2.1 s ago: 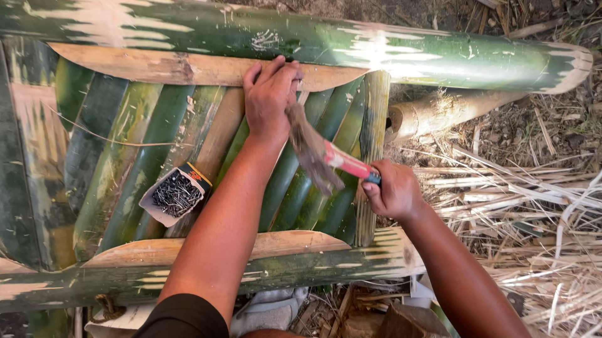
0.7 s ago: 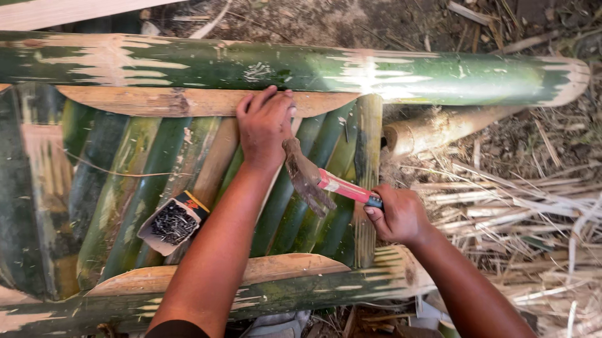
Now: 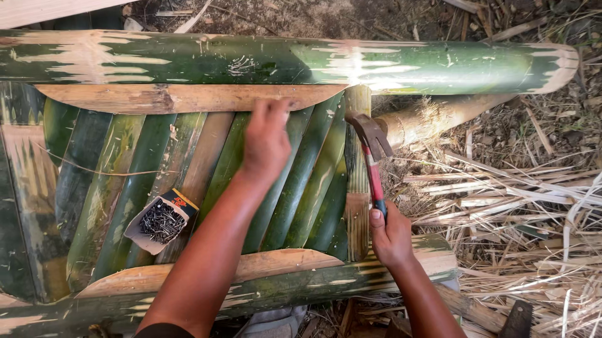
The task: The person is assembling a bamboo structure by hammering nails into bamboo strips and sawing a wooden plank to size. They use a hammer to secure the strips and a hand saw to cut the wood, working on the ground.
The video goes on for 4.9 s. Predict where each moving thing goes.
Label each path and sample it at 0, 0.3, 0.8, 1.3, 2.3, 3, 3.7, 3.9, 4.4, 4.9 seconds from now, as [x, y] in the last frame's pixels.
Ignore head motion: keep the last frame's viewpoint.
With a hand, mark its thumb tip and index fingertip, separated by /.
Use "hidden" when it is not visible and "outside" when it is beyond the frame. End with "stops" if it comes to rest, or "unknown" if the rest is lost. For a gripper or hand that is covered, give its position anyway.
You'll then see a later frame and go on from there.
red-handled claw hammer: [373, 169] [353, 166] [323, 170] [322, 155] [342, 183] [338, 180] [315, 157] [314, 167] [317, 189] [320, 154]
left hand: [279, 123]/[289, 100] [273, 104]/[279, 96] [281, 115]/[284, 101] [280, 114]/[285, 101] [268, 118]/[280, 102] [273, 97]/[277, 92] [279, 113]/[279, 101] [278, 114]/[278, 101] [274, 112]/[276, 100] [268, 115]/[275, 103]
right hand: [376, 210]/[376, 211] [361, 204]/[365, 203] [349, 196]/[354, 187] [355, 190]/[365, 183] [363, 213]/[367, 203] [357, 207]/[363, 203] [340, 190]/[346, 185] [339, 195]/[345, 191] [344, 199]/[349, 188] [353, 185]/[364, 182]

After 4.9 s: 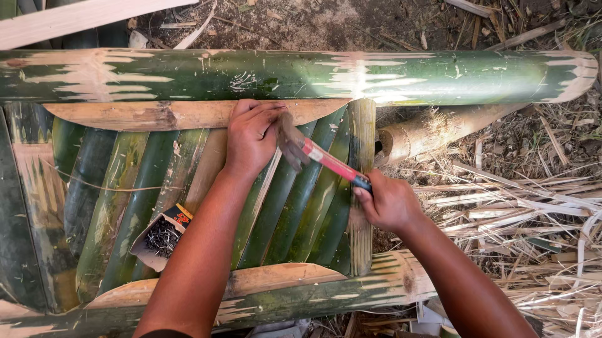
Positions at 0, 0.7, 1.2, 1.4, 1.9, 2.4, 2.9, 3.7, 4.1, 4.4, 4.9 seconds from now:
red-handled claw hammer: [328, 161] [326, 191] [331, 161] [343, 213] [331, 146] [329, 169] [342, 135] [320, 158] [292, 176] [237, 170] [245, 165]
small open box of nails: [162, 238] [162, 238] [162, 238] [162, 238] [162, 238] [162, 238] [162, 238] [168, 228] [171, 224] [178, 232] [166, 228]
left hand: [276, 122]/[284, 111] [255, 124]/[261, 106] [257, 123]/[262, 106] [256, 123]/[261, 105] [258, 119]/[260, 100] [257, 117]/[261, 99] [257, 112]/[261, 93] [189, 230]/[184, 230] [175, 246]/[176, 241] [170, 254]/[165, 245] [164, 205]/[167, 196]
right hand: [361, 193]/[372, 190] [360, 204]/[366, 195] [365, 187]/[377, 181] [364, 206]/[368, 188] [367, 183]/[385, 185] [359, 188]/[367, 179] [358, 178]/[366, 179] [316, 203]/[329, 204] [287, 228]/[295, 233] [240, 220]/[255, 221] [241, 214]/[256, 219]

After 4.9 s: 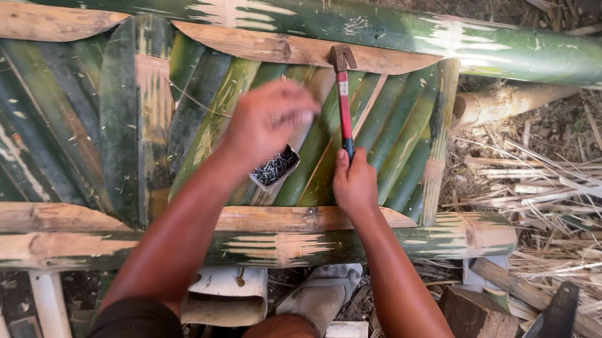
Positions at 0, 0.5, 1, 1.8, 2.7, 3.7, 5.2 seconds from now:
red-handled claw hammer: [344, 107] [352, 100] [376, 119] [347, 98] [433, 233] stops
tan bamboo strip with tapered end: hidden hidden hidden hidden hidden outside [188, 249]
left hand: [303, 120]/[312, 109] [318, 52]/[329, 26] [307, 43]/[327, 16] [307, 39]/[326, 10] [451, 263]/[461, 253] [543, 259]/[563, 241] [215, 225]/[177, 191]
right hand: [341, 151]/[348, 160] [344, 148]/[343, 156] [348, 156]/[346, 156] [349, 146]/[358, 157] [487, 294]/[480, 310] outside [375, 263]/[387, 247]

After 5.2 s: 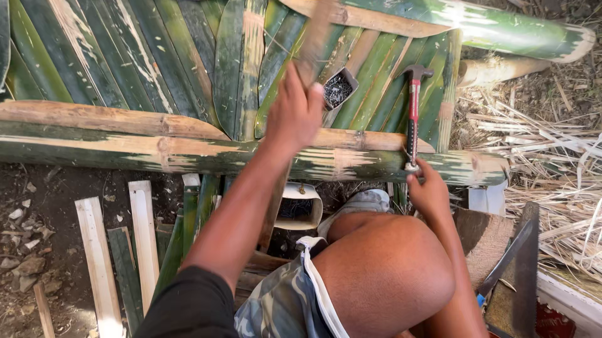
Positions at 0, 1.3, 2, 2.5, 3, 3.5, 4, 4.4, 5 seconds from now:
tan bamboo strip with tapered end: [296, 113] hidden [403, 266] [410, 282] [407, 276] [412, 276] [410, 275] [411, 278] [420, 295]
blue-handled machete: [503, 263] [498, 253] [505, 280] [502, 275] [506, 275] [506, 270] [509, 260] [511, 276] [544, 266]
right hand: [410, 174]/[419, 163] [475, 278]/[492, 290] [464, 279]/[464, 278] [471, 276]/[467, 280] [471, 277]/[466, 281] [470, 278]/[464, 282] [465, 276]/[464, 280] [466, 284]/[463, 289] [476, 285]/[484, 285]

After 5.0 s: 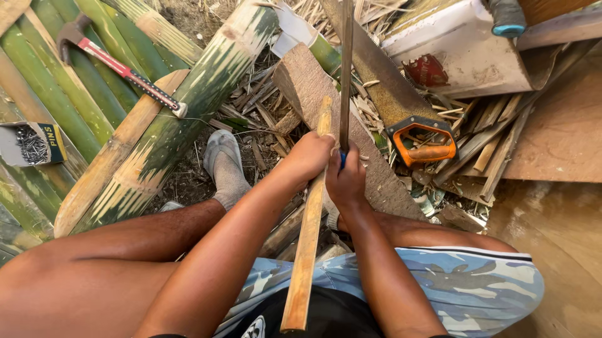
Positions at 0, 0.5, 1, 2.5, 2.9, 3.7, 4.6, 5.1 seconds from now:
tan bamboo strip with tapered end: [311, 214] [308, 218] [298, 216] [287, 209] [286, 215] [286, 220] [142, 220] [177, 222]
blue-handled machete: [345, 84] [374, 77] [425, 75] [375, 79] [373, 89] [371, 85] [317, 89] [312, 53]
left hand: [330, 140]/[332, 155] [333, 146]/[323, 152] [328, 155]/[313, 147] [318, 179]/[304, 149] [317, 182]/[304, 151] [318, 187]/[307, 157] [234, 176]/[207, 144] [241, 204]/[222, 163]
right hand: [336, 154]/[346, 142] [345, 155]/[349, 153] [349, 155]/[352, 152] [348, 149]/[355, 148] [350, 152]/[355, 153] [345, 155]/[352, 157] [314, 146]/[317, 147] [320, 118]/[331, 126]

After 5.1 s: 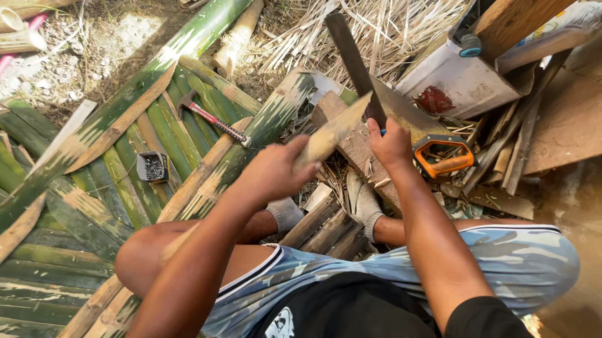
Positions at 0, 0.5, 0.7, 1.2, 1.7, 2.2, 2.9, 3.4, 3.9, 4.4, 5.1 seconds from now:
tan bamboo strip with tapered end: [268, 178] [251, 118] [112, 115] [115, 196] [115, 197] [118, 198] [157, 217] [157, 219] [153, 216] [175, 171] [317, 150]
blue-handled machete: [359, 80] [368, 66] [255, 87] [209, 135] [205, 144] [209, 149] [208, 189] [196, 204] [253, 151] [367, 121] [386, 106]
left hand: [311, 165]/[299, 145] [268, 122]/[253, 95] [138, 130]/[108, 126] [127, 189]/[97, 200] [122, 187]/[96, 197] [121, 186]/[95, 197] [127, 185]/[110, 190] [126, 184]/[115, 185] [132, 187]/[122, 183] [160, 172]/[163, 175] [332, 141]/[338, 131]
right hand: [366, 123]/[374, 132] [357, 107]/[371, 111] [286, 126]/[301, 121] [231, 160]/[245, 159] [227, 167]/[240, 168] [230, 169]/[241, 169] [227, 172]/[221, 167] [209, 181]/[207, 175] [276, 143]/[278, 135] [377, 157]/[385, 157] [387, 149]/[392, 152]

